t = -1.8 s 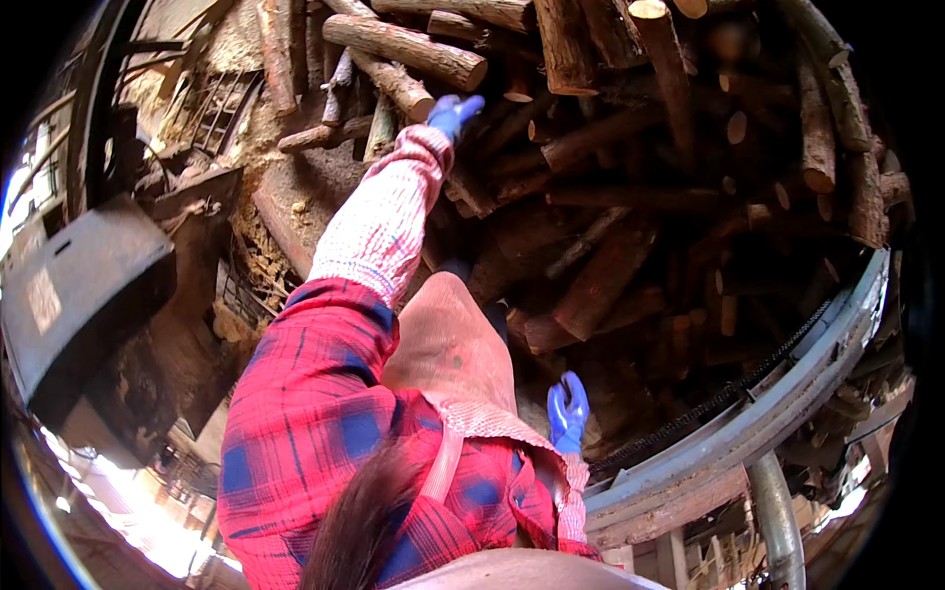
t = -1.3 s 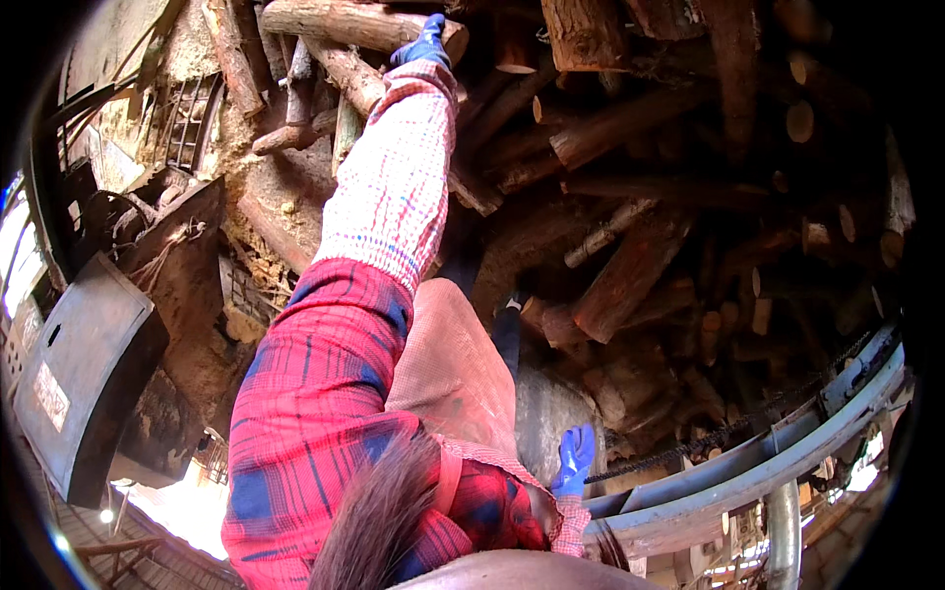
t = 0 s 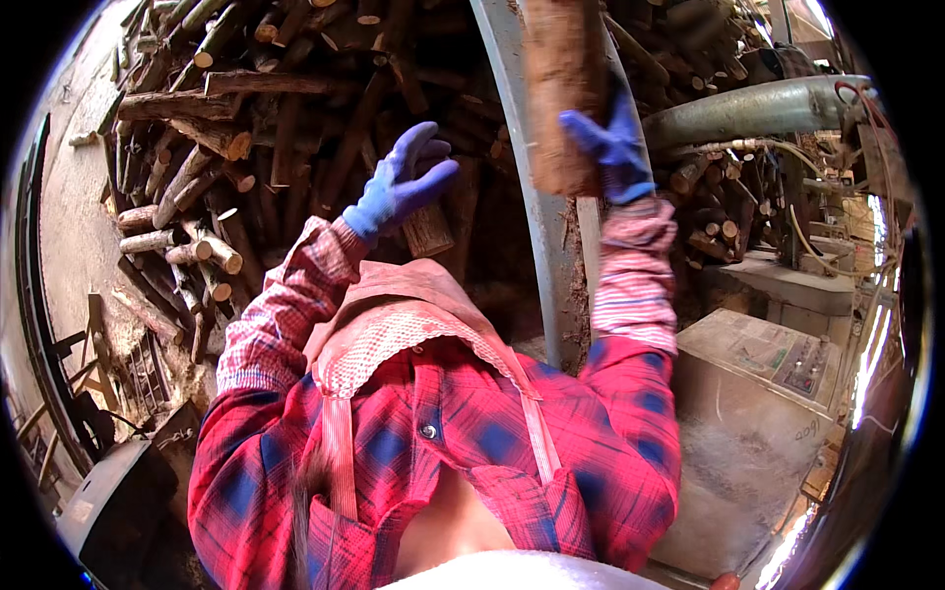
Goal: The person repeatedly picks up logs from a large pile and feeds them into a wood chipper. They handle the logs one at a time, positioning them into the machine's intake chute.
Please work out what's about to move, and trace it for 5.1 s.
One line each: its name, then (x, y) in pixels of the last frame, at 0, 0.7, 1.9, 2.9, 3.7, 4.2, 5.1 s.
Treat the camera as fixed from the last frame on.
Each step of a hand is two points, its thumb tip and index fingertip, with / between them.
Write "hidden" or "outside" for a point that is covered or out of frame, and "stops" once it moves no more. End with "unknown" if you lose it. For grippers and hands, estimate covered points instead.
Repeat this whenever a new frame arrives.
thick brown log: (564, 88) (594, 133) (628, 255) (628, 255) hidden hidden hidden
slender reddish-brown log: hidden (236, 273) (276, 213) (626, 76) (559, 157) stops
knotty brown log: (214, 246) (214, 246) (214, 246) (214, 246) (214, 246) (194, 238) (285, 228)
left hand: (448, 174)/(433, 133) (303, 278)/(291, 286) (262, 260)/(258, 234) (422, 215)/(417, 184) (266, 294)/(269, 304) (212, 222)/(218, 234) (216, 286)/(218, 228)
right hand: (561, 121)/(600, 70) (553, 180)/(586, 145) (382, 289)/(386, 283) (603, 112)/(644, 77) (409, 229)/(416, 199) (445, 291)/(455, 284) (377, 223)/(359, 198)

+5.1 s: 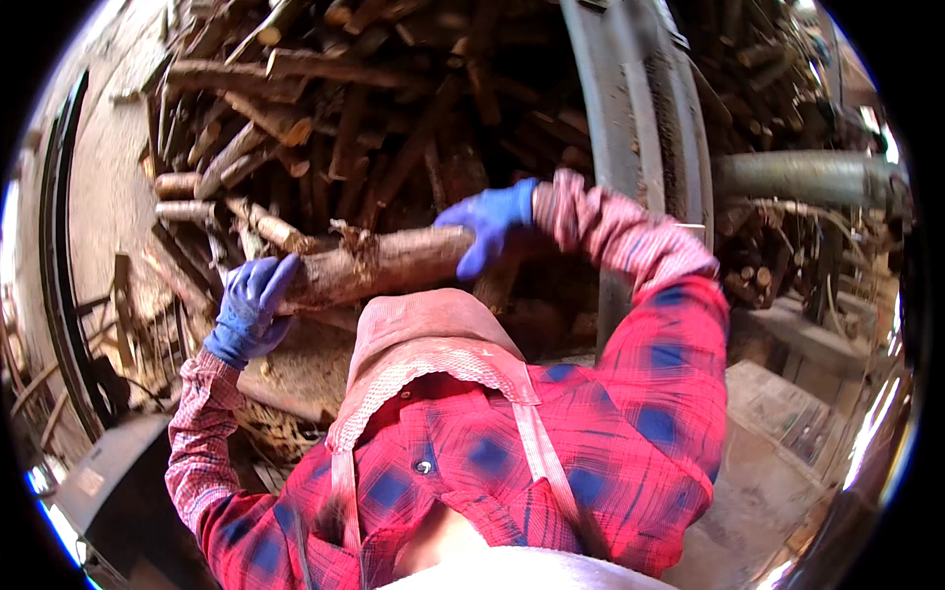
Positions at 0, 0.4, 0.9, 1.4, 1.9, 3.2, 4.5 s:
knotty brown log: (369, 265) (674, 186) (672, 145) (660, 238) (660, 238) (660, 238) hidden
pale yellowish log: (273, 226) (273, 226) (273, 226) (273, 226) (263, 221) (769, 135) (688, 241)
left hand: (282, 308)/(292, 253) (431, 141)/(409, 91) (387, 265)/(368, 239) (307, 281)/(308, 293) (300, 230)/(281, 256) (510, 205)/(511, 183) (268, 248)/(258, 259)
right hand: (465, 270)/(443, 234) (627, 220)/(640, 188) (666, 191)/(697, 180) (515, 215)/(532, 186) (474, 330)/(484, 317) (740, 107)/(771, 92) (502, 308)/(512, 304)

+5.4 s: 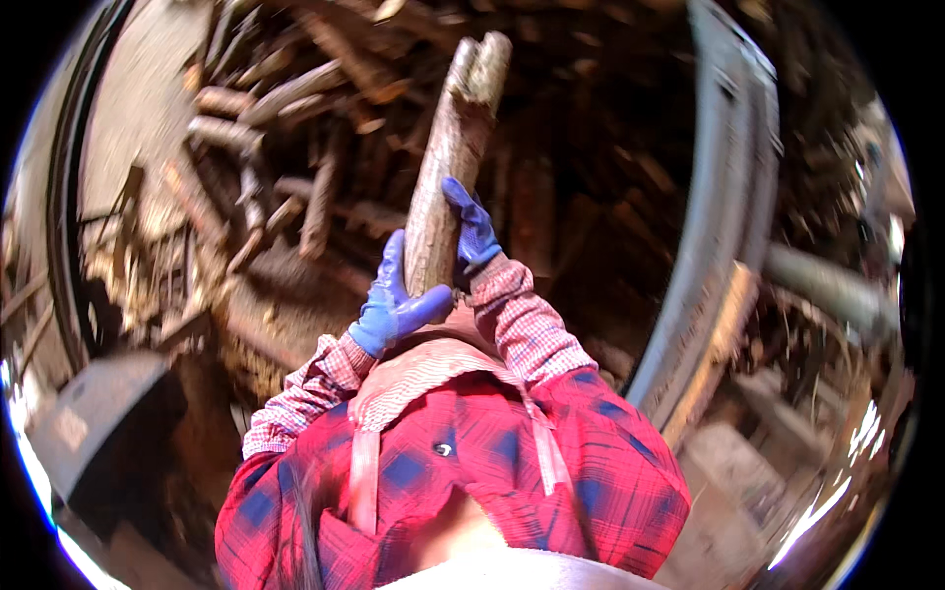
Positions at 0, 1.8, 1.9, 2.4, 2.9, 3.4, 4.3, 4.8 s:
greenish-grey forked log: (455, 162) hidden hidden (735, 307) stops
stout tan-brown log: hidden (335, 156) (337, 155) (370, 196) (494, 184) (822, 215) (732, 306) (732, 306)
smooth light-brown log: (317, 199) (317, 199) (317, 199) (317, 199) (317, 199) (317, 199) (317, 199) (345, 192)
left hand: (442, 294)/(402, 234) (343, 190)/(319, 181) (343, 190)/(319, 182) (346, 249)/(333, 220) (472, 187)/(512, 148) (574, 203)/(579, 159) (379, 227)/(371, 233) (363, 200)/(358, 206)
right hand: (450, 186)/(441, 176) (529, 315)/(540, 307) (529, 316)/(540, 309) (450, 259)/(460, 228) (514, 267)/(531, 209) (788, 194)/(818, 192) (480, 306)/(488, 284) (505, 324)/(514, 322)

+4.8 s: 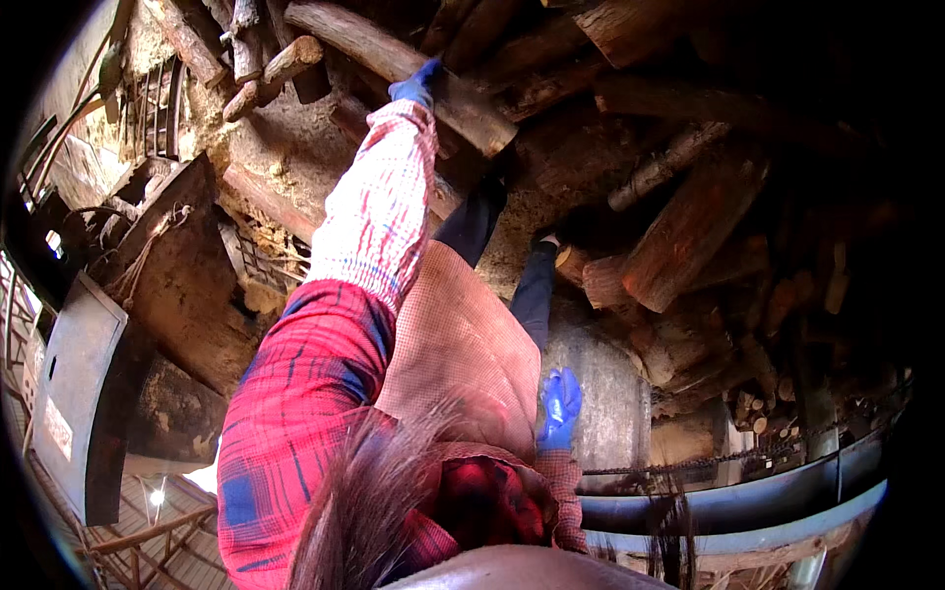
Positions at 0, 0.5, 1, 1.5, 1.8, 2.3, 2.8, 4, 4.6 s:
smooth light-brown log: (402, 71) (482, 453) hidden hidden hidden (775, 562) stops
long reddish-brown log: (716, 106) (716, 106) (716, 106) (716, 106) (716, 106) (716, 106) (736, 105) hidden (750, 561)
left hand: (439, 72)/(428, 74) (486, 277)/(510, 272) outside/(773, 565) (625, 417)/(631, 338) (523, 301)/(488, 222) (650, 144)/(630, 115) (684, 113)/(675, 81) (797, 517)/(826, 465) (645, 226)/(633, 211)
right hand: (554, 379)/(566, 370) (538, 400)/(535, 350) (699, 578)/(753, 543) (809, 500)/(832, 507) (798, 520)/(818, 535) (785, 502)/(814, 506) (790, 506)/(820, 508) unknown

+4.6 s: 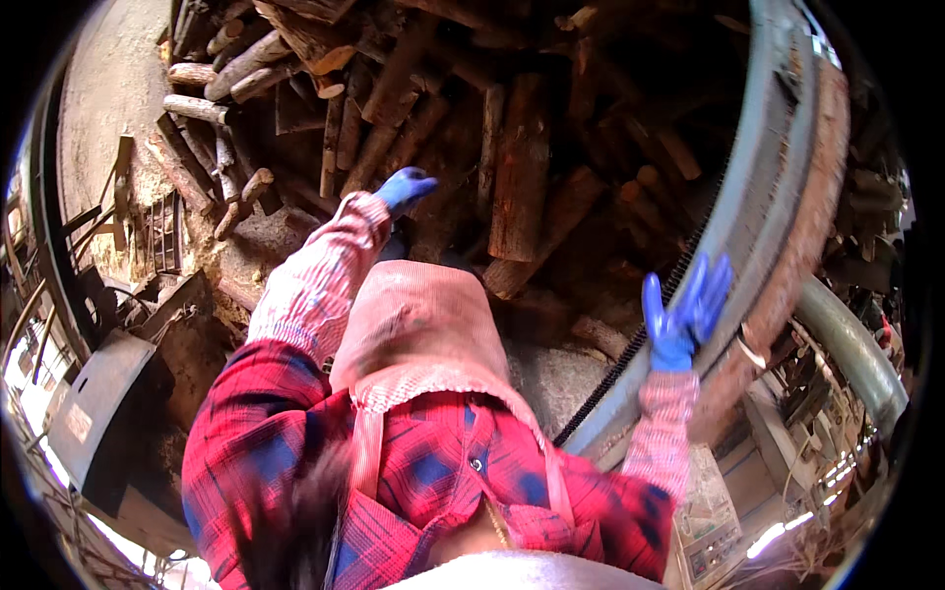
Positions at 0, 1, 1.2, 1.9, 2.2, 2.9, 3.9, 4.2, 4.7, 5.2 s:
thin log with peeling bark: (489, 147) (489, 147) (490, 154) (481, 165) (429, 137) (863, 285) (776, 296) hidden hidden hidden
short brown log: (552, 229) (552, 229) (552, 229) (552, 229) (552, 229) (552, 229) (552, 229) (552, 229) (575, 254) (598, 282)
left hand: (434, 184)/(430, 183) (494, 130)/(487, 118) (494, 135)/(487, 121) (468, 104)/(480, 80) (412, 48)/(433, 46) (813, 244)/(804, 203) (452, 147)/(448, 139) (473, 151)/(467, 145) (482, 144)/(473, 139) (581, 278)/(583, 279)
right hand: (665, 273)/(715, 251) (693, 298)/(726, 274) (694, 298)/(728, 273) (633, 269)/(693, 246) (462, 275)/(480, 231) (829, 265)/(849, 263) (640, 319)/(654, 305) (506, 293)/(485, 289) (504, 299)/(495, 283) (524, 309)/(535, 315)

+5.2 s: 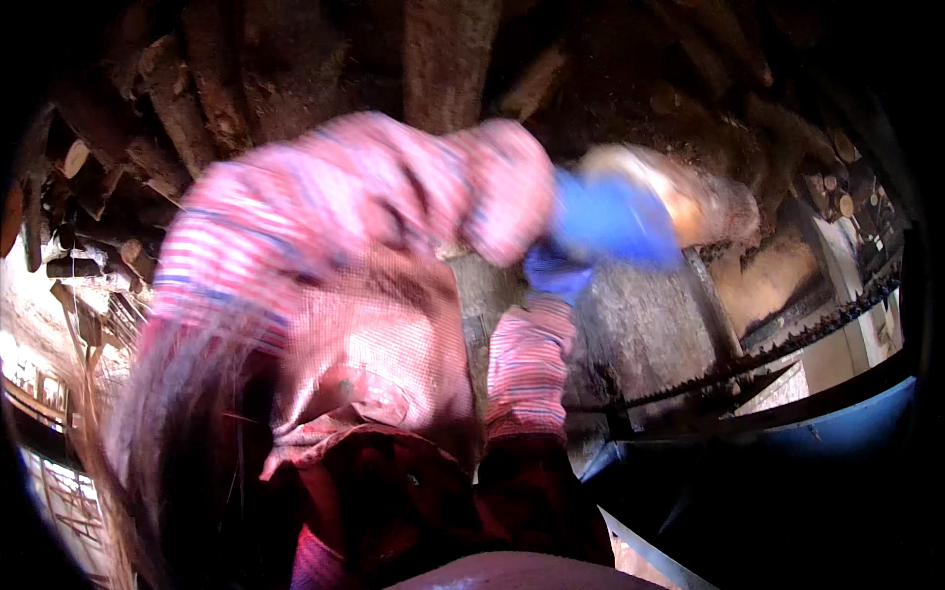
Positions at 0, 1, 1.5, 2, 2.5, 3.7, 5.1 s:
thick red-barked log: (450, 59) (679, 163) hidden hidden hidden hidden hidden
wide dark log: (295, 74) (295, 74) (295, 74) (321, 55) (317, 119) hidden hidden
rough pinkish-brown log: (535, 182) (535, 182) (535, 182) (535, 182) (535, 182) (535, 182) outside
left hand: (645, 228)/(648, 218) (623, 266)/(635, 252) (241, 124)/(255, 123) (324, 131)/(322, 125) (333, 192)/(338, 191) (419, 157)/(425, 143) outside
right hand: (542, 229)/(563, 223) (535, 203)/(520, 180) (433, 59)/(442, 46) (410, 91)/(418, 88) (367, 152)/(347, 145) (523, 174)/(528, 168) unknown

